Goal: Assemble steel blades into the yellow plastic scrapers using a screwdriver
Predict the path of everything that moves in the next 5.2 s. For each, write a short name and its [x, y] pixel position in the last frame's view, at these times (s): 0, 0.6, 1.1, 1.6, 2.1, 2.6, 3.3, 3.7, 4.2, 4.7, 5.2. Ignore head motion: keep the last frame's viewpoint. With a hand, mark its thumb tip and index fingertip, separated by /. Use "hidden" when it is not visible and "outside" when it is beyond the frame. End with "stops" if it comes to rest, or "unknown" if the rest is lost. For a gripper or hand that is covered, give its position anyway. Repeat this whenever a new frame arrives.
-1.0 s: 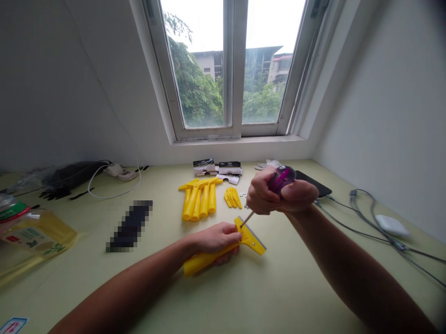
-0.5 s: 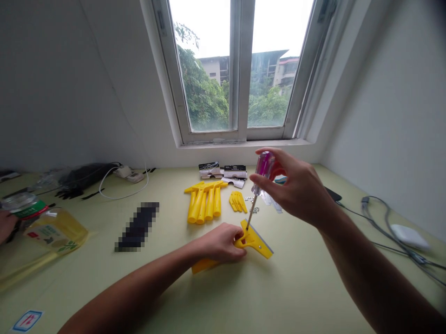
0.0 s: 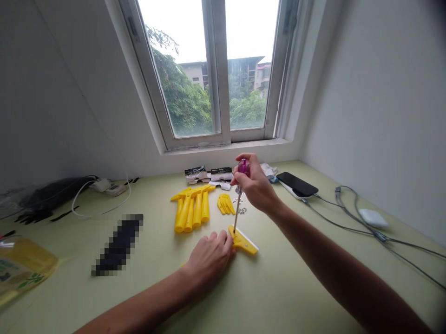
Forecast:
purple-handled screwdriver: [240, 189] [244, 197] [231, 199] [240, 197] [240, 198] [235, 197] [234, 195] [234, 195] [235, 199] [237, 194] [232, 194]
right hand: [236, 171]/[238, 162] [245, 175]/[245, 173] [228, 170]/[226, 171] [244, 169]/[244, 162] [242, 173]/[237, 163] [235, 177]/[230, 163] [233, 180]/[228, 165] [233, 179]/[230, 164] [237, 181]/[234, 166] [241, 177]/[234, 168] [229, 180]/[228, 161]

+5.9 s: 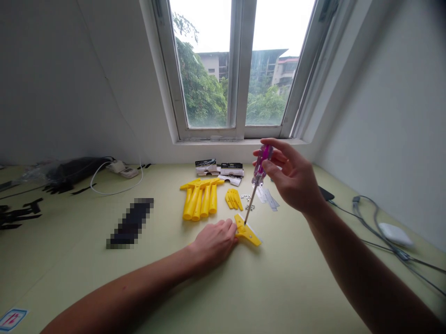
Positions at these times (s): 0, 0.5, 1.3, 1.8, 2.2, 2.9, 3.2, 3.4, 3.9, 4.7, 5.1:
purple-handled screwdriver: [256, 183] [259, 181] [259, 182] [267, 182] [269, 197] [266, 200] [268, 204] [269, 203] [269, 198] [258, 196] [263, 199]
small metal screw: [245, 224] [245, 222] [247, 221] [272, 236] stops
right hand: [265, 164]/[262, 142] [266, 159]/[266, 142] [265, 161]/[264, 144] [276, 156]/[275, 147] [282, 151]/[282, 165] [277, 158]/[277, 169] [281, 169]/[284, 181] [282, 163]/[285, 177] [280, 153]/[279, 168] [260, 179]/[253, 162] [267, 177]/[254, 168]

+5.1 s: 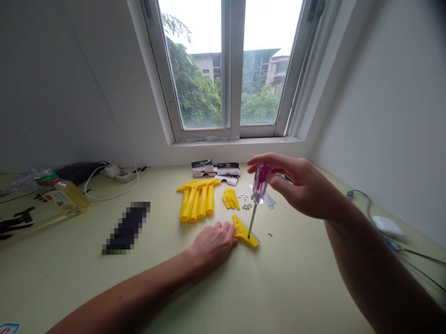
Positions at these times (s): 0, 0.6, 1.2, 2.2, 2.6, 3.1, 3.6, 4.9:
purple-handled screwdriver: [256, 199] [260, 199] [256, 191] [263, 188] [252, 200] [260, 195] [258, 196] [253, 189]
small metal screw: [249, 238] [249, 237] [241, 220] [257, 223] [238, 240] [244, 235] [244, 233] [244, 224]
right hand: [260, 176]/[248, 167] [260, 169]/[259, 168] [257, 174]/[250, 161] [270, 167]/[263, 159] [256, 177]/[255, 168] [265, 175]/[258, 164] [266, 174]/[258, 164] [253, 180]/[251, 157]

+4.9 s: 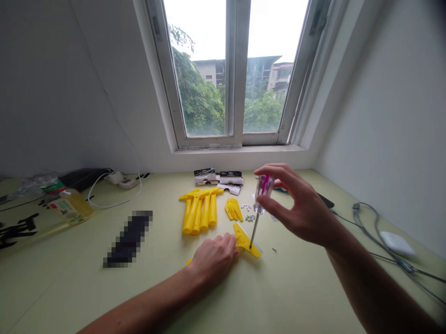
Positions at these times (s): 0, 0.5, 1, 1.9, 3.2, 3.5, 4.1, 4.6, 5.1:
purple-handled screwdriver: [259, 209] [261, 208] [263, 211] [263, 210] [266, 203] [261, 205] [292, 215] [286, 225] [286, 220]
steel scraper blade: [249, 238] [248, 236] [249, 237] [249, 237] [250, 237] [250, 237] [251, 235] [250, 230] [250, 221]
small metal screw: [250, 247] [252, 247] [253, 249] [256, 250] [252, 246] [250, 247] [249, 241] stops
right hand: [259, 199]/[257, 175] [259, 195]/[258, 178] [262, 198]/[255, 175] [265, 192]/[270, 177] [276, 184]/[269, 161] [272, 187]/[263, 165] [267, 185]/[257, 167] [249, 224]/[248, 219] [253, 218]/[250, 212]

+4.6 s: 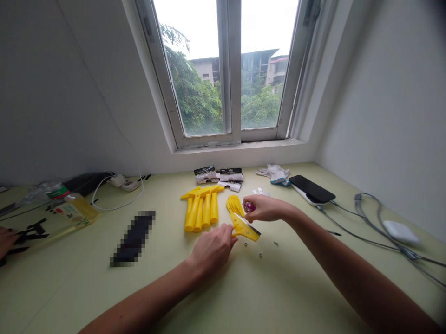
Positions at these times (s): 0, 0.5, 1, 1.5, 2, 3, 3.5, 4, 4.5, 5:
purple-handled screwdriver: [286, 218] [286, 214] [293, 193] [300, 207] [314, 231] [296, 212] [282, 223] [282, 223] [281, 222] [275, 222]
steel scraper blade: [249, 225] [250, 215] [269, 197] [271, 204] stops
small metal screw: [248, 232] [248, 233] [246, 232] [246, 232] [246, 231] [244, 230] [245, 228] [245, 226] stops
right hand: [249, 219]/[248, 214] [252, 213]/[250, 208] [267, 195]/[269, 193] [271, 213]/[275, 212] [273, 233]/[276, 238] [263, 217]/[262, 219] [248, 227]/[248, 227] [246, 225]/[245, 225] [246, 224]/[246, 222] [245, 223]/[244, 216]

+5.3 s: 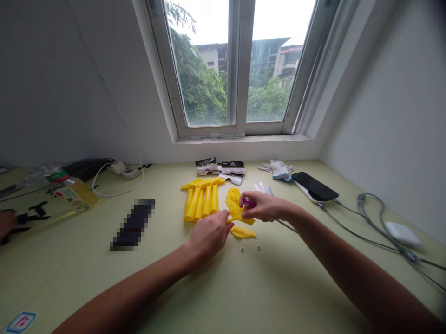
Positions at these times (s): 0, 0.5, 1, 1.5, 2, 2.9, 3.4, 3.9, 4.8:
purple-handled screwdriver: [275, 218] [277, 220] [279, 219] [278, 223] [277, 226] [284, 215] [285, 211] [291, 194] [296, 205]
yellow plastic scraper body: [220, 225] [220, 226] [219, 228] [219, 230] [219, 231] [218, 230] [218, 232] [203, 207] [199, 197]
left hand: [231, 224]/[226, 220] [231, 225]/[227, 220] [231, 229]/[226, 224] [231, 231]/[227, 225] [230, 232]/[226, 225] [230, 230]/[226, 224] [230, 230]/[225, 226] [218, 198]/[210, 200] [216, 185]/[207, 183]
right hand: [242, 217]/[242, 208] [245, 219]/[250, 220] [246, 226]/[247, 224] [239, 223]/[245, 228] [238, 226]/[237, 223] [254, 212]/[249, 210] [258, 207]/[257, 207] [258, 187]/[266, 188] [258, 201]/[264, 201]

